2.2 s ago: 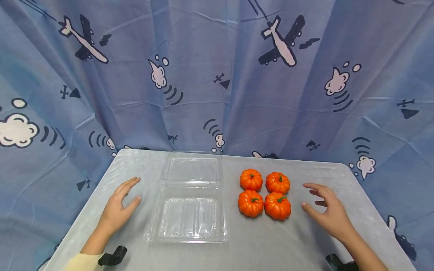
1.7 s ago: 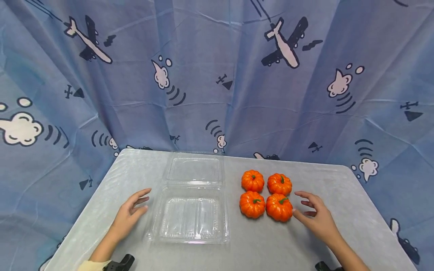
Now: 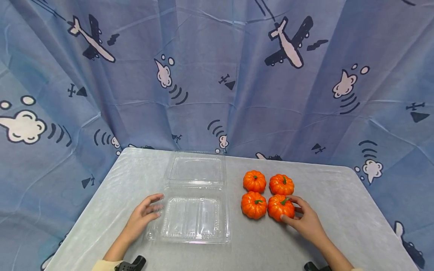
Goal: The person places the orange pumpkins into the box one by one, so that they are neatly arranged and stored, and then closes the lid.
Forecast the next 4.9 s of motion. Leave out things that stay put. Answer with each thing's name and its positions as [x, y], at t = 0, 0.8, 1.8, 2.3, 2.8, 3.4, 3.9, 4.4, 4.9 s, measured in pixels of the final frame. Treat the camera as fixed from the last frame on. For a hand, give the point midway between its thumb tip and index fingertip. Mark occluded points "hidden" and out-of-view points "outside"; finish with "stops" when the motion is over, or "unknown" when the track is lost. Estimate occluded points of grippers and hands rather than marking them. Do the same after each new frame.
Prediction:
small orange pumpkin: [281, 209] [287, 208] [260, 201] [244, 201] [228, 204] [214, 212] [208, 218] [205, 221] [205, 222]
right hand: [290, 205] [296, 204] [270, 197] [253, 200] [238, 202] [222, 209] [216, 217] [212, 220] [212, 220]

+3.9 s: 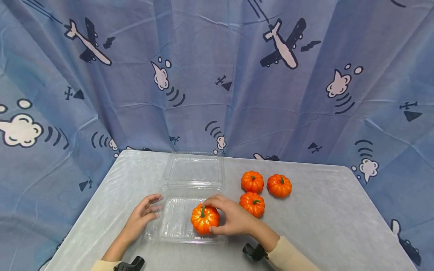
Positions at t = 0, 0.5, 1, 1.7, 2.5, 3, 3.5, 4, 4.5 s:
right hand: [213, 217] [210, 220] [210, 220] [214, 219] [225, 210] [248, 200] [258, 200] stops

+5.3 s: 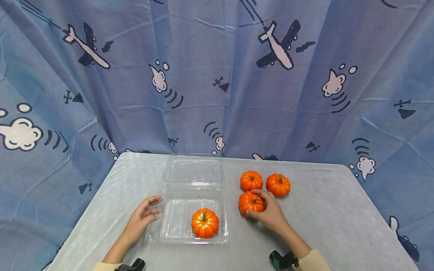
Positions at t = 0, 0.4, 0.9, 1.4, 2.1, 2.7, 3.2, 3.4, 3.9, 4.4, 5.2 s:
small orange pumpkin: [252, 204] [248, 201] [240, 196] [231, 193] [210, 194] [190, 202] [180, 209] [178, 212] [174, 220] [174, 223] [174, 224]
right hand: [256, 201] [253, 199] [246, 194] [235, 191] [215, 192] [194, 201] [183, 208] [181, 211] [178, 220] stops

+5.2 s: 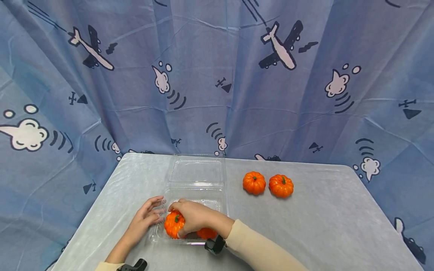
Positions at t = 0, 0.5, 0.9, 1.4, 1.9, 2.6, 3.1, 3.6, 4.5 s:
right hand: [182, 223] [182, 224] [182, 221] [192, 209] [213, 196] [243, 187] [258, 183] [274, 176] [284, 177]

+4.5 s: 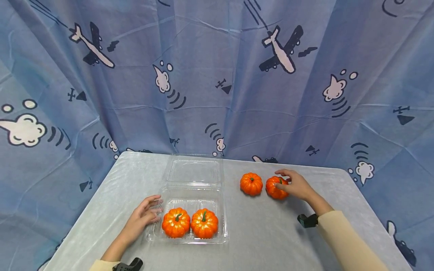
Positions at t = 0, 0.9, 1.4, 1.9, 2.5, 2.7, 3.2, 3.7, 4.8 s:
small orange pumpkin: [277, 188] [278, 188] [278, 188] [279, 184] [271, 178] [266, 177] [252, 176] [233, 179] [212, 194]
right hand: [281, 179] [282, 181] [282, 181] [282, 179] [274, 174] [269, 173] [253, 173] [234, 179] [214, 195]

